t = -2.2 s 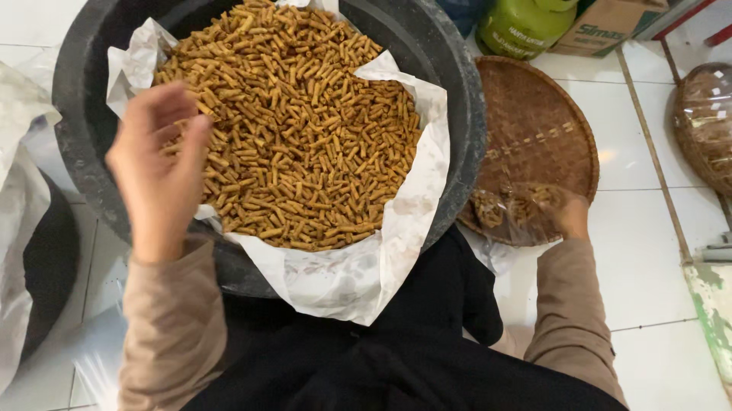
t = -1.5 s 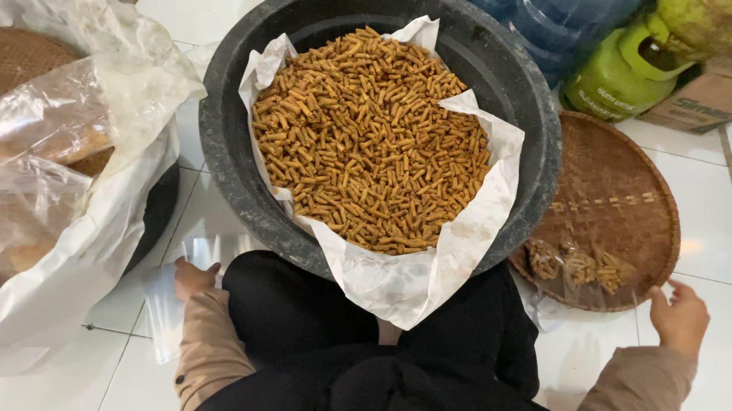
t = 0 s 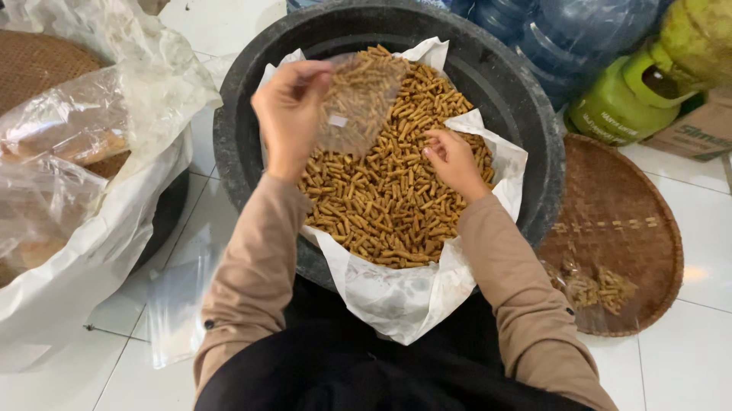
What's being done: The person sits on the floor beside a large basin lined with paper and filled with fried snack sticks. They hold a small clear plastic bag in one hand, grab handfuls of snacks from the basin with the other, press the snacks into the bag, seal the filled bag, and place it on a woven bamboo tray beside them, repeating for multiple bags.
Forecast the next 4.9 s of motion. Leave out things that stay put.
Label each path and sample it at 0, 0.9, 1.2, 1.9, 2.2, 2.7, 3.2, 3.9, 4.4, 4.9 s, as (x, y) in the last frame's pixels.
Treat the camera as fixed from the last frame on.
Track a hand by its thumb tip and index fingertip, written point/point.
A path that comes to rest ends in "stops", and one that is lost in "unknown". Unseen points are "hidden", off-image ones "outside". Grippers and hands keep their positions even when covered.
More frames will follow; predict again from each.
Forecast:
small clear plastic snack bag: (358, 103) (390, 114) (394, 115) (366, 90) (396, 113) (392, 149) (349, 121) (351, 110) (357, 115) (366, 120)
handful of fried snack sticks: hidden hidden hidden hidden hidden hidden hidden (384, 243) (431, 106) (377, 118)
left hand: (326, 76)/(325, 68) (407, 144)/(390, 116) (401, 156)/(395, 124) (340, 119)/(325, 99) (408, 133)/(403, 119) (401, 129)/(379, 104) (302, 98)/(301, 113) (299, 106)/(320, 116) (305, 112)/(329, 123) (307, 120)/(333, 123)
right hand: (426, 149)/(427, 133) (429, 143)/(418, 128) (423, 146)/(416, 128) (405, 161)/(378, 138) (396, 147)/(393, 117) (387, 160)/(378, 127) (362, 234)/(365, 211) (386, 254)/(363, 232) (429, 94)/(439, 90) (409, 68)/(394, 81)

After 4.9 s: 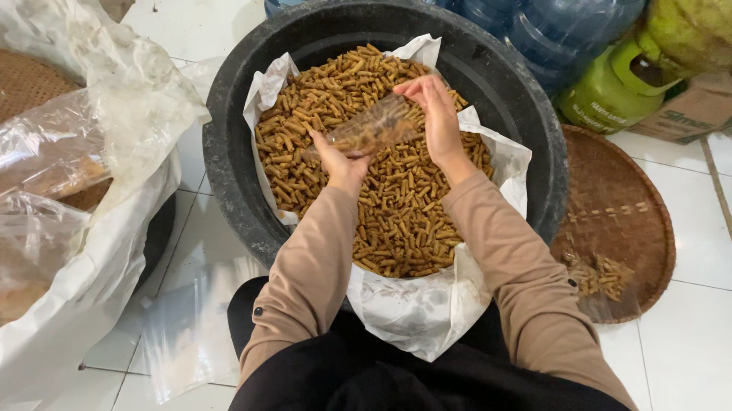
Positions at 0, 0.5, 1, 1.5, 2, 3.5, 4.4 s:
small clear plastic snack bag: (372, 128) (360, 110) (340, 104) (355, 115) (362, 115) (630, 170) (613, 280)
handful of fried snack sticks: (383, 126) (361, 120) (327, 124) (335, 134) hidden hidden hidden
handful of fried snack sticks: hidden hidden (413, 245) (432, 111) (376, 114) hidden hidden
left hand: (311, 132)/(335, 132) (291, 127)/(335, 111) (275, 133)/(308, 106) (293, 132)/(319, 120) (298, 137)/(332, 122) (442, 178)/(444, 177) (423, 143)/(423, 128)
right hand: (431, 80)/(413, 92) (400, 182)/(419, 167) (414, 264)/(395, 238) (428, 122)/(429, 101) (397, 82)/(394, 72) (626, 207)/(651, 160) (616, 290)/(621, 277)

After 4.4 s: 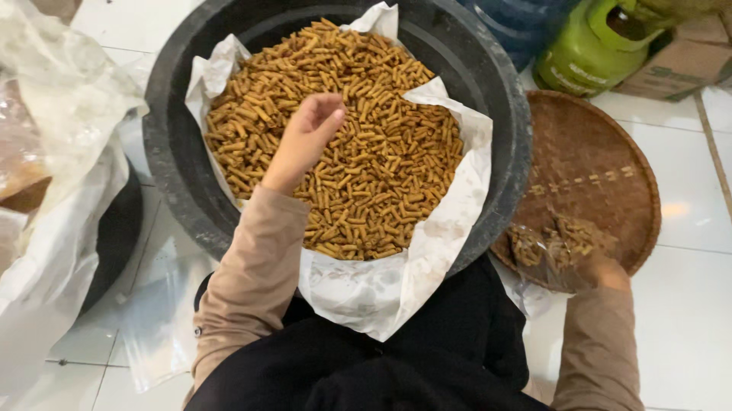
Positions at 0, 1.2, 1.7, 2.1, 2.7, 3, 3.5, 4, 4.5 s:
small clear plastic snack bag: hidden hidden (311, 76) (348, 116) (356, 118) (358, 127) (350, 100) (352, 115) (314, 113)
left hand: (342, 113)/(343, 97) (101, 263)/(65, 277) (285, 52)/(254, 16) (323, 93)/(319, 97) (336, 109)/(332, 93) (334, 110)/(336, 86) (351, 117)/(332, 113) (356, 124)/(342, 118) (354, 118)/(358, 110)
right hand: (583, 255)/(589, 242) (353, 170)/(348, 152) (365, 150)/(360, 131) (389, 110)/(391, 95) (386, 107)/(370, 90) (389, 103)/(377, 93) (379, 112)/(369, 102) (363, 128)/(366, 120) (351, 145)/(341, 131)

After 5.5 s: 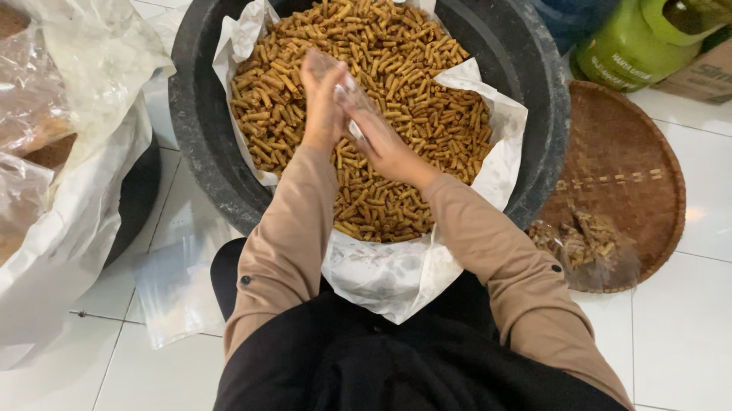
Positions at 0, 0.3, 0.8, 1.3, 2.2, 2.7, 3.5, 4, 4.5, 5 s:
small clear plastic snack bag: (341, 97) (311, 82) (331, 76) (332, 64) (328, 71) (328, 63) (313, 58) (319, 50) (328, 61) (322, 56)
handful of fried snack sticks: hidden hidden hidden (385, 214) (375, 21) (327, 78) (305, 86) (312, 82) hidden hidden
handful of fried snack sticks: hidden hidden hidden hidden hidden hidden (393, 219) (399, 154) (333, 18) hidden
left hand: (344, 64)/(309, 48) (265, 66)/(251, 83) (281, 66)/(291, 80) (277, 67)/(308, 73) (283, 85)/(305, 83) (274, 84)/(302, 71) (256, 92)/(291, 71) (261, 90)/(301, 74) (267, 89)/(305, 71) (274, 87)/(319, 61)
right hand: (354, 139)/(348, 98) (349, 204)/(343, 176) (373, 241)/(361, 205) (384, 239)/(366, 215) (360, 27)/(371, 9) (367, 3)/(346, 9) (383, 240)/(383, 219) (394, 167)/(380, 153) outside outside

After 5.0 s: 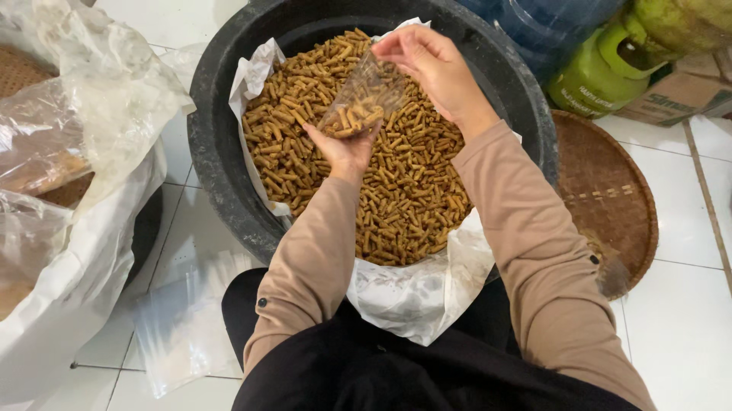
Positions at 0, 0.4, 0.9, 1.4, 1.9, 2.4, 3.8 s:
small clear plastic snack bag: (364, 98) (368, 110) (553, 123) (590, 265) stops
left hand: (301, 125)/(340, 100) (318, 104)/(347, 94) (413, 158)/(409, 144) (423, 187)/(423, 161) (206, 278)/(193, 278) (231, 290)/(170, 293) (364, 82)/(352, 105)
right hand: (408, 39)/(391, 47) (387, 145)/(372, 115) (556, 168)/(568, 126) (569, 273)/(571, 241) (521, 209)/(522, 176) (388, 214)/(382, 193) (423, 155)/(425, 136)

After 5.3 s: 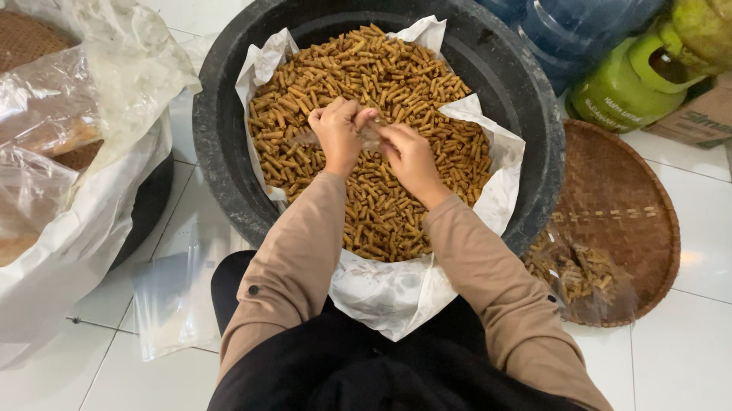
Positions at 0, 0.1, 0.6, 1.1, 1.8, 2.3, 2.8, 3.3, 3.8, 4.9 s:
small clear plastic snack bag: (349, 134) (350, 132) (352, 106) (344, 118) (333, 93) (332, 99) (336, 105) (333, 94) (316, 84) (332, 88)
handful of fried snack sticks: hidden hidden hidden hidden (374, 239) (378, 198) (372, 53) (324, 82) (315, 90) (319, 112)
left hand: (372, 106)/(361, 118) (374, 106)/(358, 117) (344, 102)/(355, 104) (348, 88)/(317, 75) (276, 91)/(302, 99) (278, 101)/(304, 105) (290, 105)/(322, 103) (283, 108)/(312, 104) (266, 93)/(310, 70) (278, 107)/(304, 107)
right hand: (384, 146)/(379, 130) (383, 147)/(374, 129) (367, 155)/(350, 117) (350, 154)/(348, 129) (353, 255)/(350, 234) (380, 214)/(361, 198) (359, 65)/(368, 38) (365, 63)/(340, 72) (351, 162)/(365, 142) (386, 111)/(377, 88)

